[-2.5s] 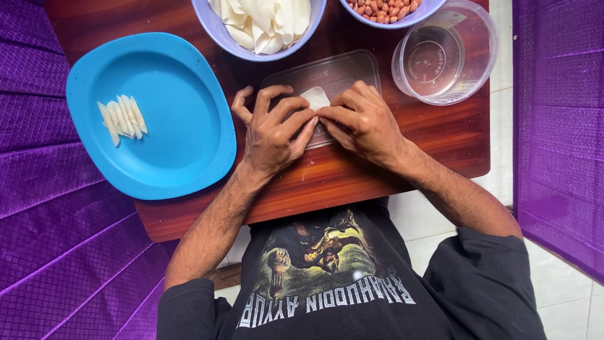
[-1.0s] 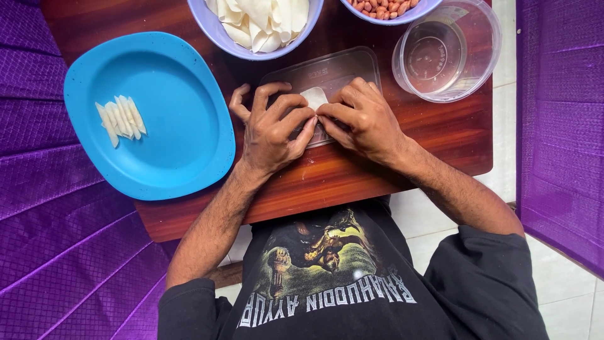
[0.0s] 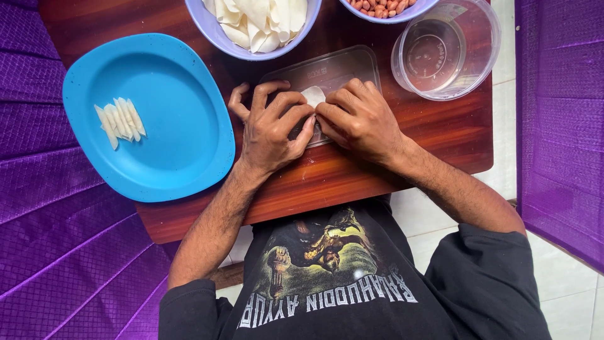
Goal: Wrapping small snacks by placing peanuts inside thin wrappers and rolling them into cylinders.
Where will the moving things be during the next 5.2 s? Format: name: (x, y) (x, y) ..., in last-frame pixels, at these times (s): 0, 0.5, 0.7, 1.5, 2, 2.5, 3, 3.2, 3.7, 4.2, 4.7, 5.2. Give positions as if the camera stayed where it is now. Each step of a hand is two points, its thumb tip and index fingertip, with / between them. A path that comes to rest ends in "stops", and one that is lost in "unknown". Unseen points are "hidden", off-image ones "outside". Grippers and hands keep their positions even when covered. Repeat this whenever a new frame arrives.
left hand: (312, 113)/(310, 115) (312, 111)/(309, 114) (311, 110)/(309, 112) (312, 107)/(310, 109) (313, 106)/(311, 105) (312, 103)/(310, 101) stops
right hand: (320, 110)/(321, 110) (317, 109)/(320, 106) (318, 108)/(320, 105) (320, 105)/(322, 105) (320, 102)/(322, 101) (320, 100)/(322, 100) (319, 98)/(321, 97) (320, 95)/(322, 95) (319, 98)/(323, 99) (321, 98)/(322, 100) (320, 96)/(321, 96) (319, 97)/(321, 95)

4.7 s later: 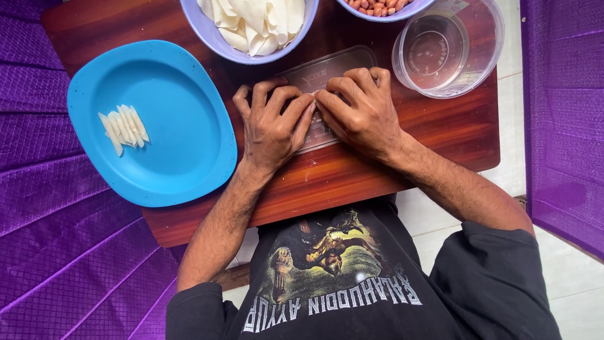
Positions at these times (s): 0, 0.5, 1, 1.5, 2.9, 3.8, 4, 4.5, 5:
thin white snack wrapper: (314, 95) (314, 98) (317, 103) (322, 131) (321, 148) (323, 153) (325, 154) (314, 163) (307, 162)
left hand: (311, 101)/(310, 100) (312, 101)/(310, 99) (317, 119)/(305, 116) (327, 157)/(324, 135) (325, 154)/(331, 151) (331, 162)/(331, 155) (331, 160)/(331, 155) (324, 165)/(320, 161) (317, 164)/(313, 161)
right hand: (319, 97)/(321, 97) (318, 98)/(321, 96) (327, 104)/(328, 100) (336, 136)/(340, 133) (404, 97)/(438, 71) (351, 160)/(340, 159) (354, 162)/(343, 160) (344, 155)/(340, 145) (342, 143)/(344, 143)

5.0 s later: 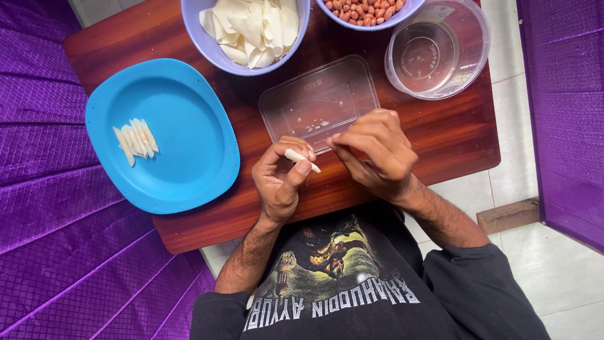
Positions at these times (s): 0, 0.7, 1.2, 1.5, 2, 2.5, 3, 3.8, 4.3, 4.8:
thin white snack wrapper: (302, 161) (303, 157) (310, 154) (310, 157) (319, 152) (317, 162) (320, 165) (309, 168) (307, 168) (297, 156)
left hand: (311, 162)/(308, 159) (309, 160)/(309, 155) (318, 160)/(315, 144) (324, 162)/(315, 143) (320, 169)/(291, 149) (315, 171)/(288, 153) (321, 174)/(301, 156) (320, 167)/(307, 159) (315, 168)/(300, 159) (291, 157)/(285, 137)
right hand: (332, 140)/(334, 140) (329, 128)/(326, 125) (326, 147)/(326, 113) (320, 154)/(325, 113) (320, 157)/(330, 112) (317, 165)/(327, 126) (318, 172)/(323, 124) (320, 162)/(317, 125) (329, 137)/(332, 115) (320, 164)/(317, 136)

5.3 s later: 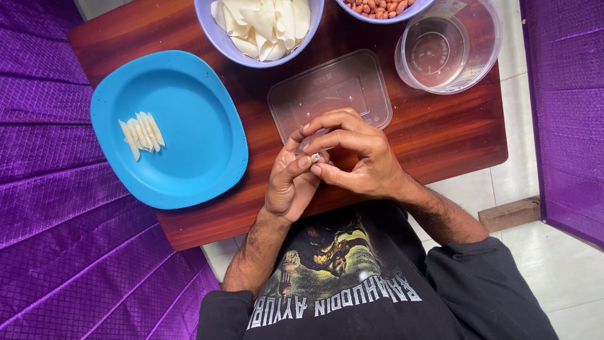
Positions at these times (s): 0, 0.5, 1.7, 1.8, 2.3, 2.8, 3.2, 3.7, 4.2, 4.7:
thin white snack wrapper: (316, 158) (317, 154) (310, 151) (308, 151) (300, 139) (266, 148) (197, 129) (151, 129) (152, 123) (144, 130)
left hand: (308, 158)/(308, 131) (304, 152)/(309, 135) (300, 152)/(299, 140) (299, 153)/(297, 140) (300, 163)/(282, 149) (273, 163)/(256, 159) (226, 191)/(219, 192) (128, 146)/(128, 143) (133, 137)/(132, 135) (126, 137)/(126, 135)
right hand: (309, 166)/(305, 151) (310, 162)/(316, 151) (306, 159)/(305, 147) (304, 158)/(303, 147) (304, 142)/(301, 133) (265, 154)/(264, 144) (198, 135)/(196, 130) (158, 127)/(160, 136) (152, 113)/(150, 112) (158, 132)/(155, 133)

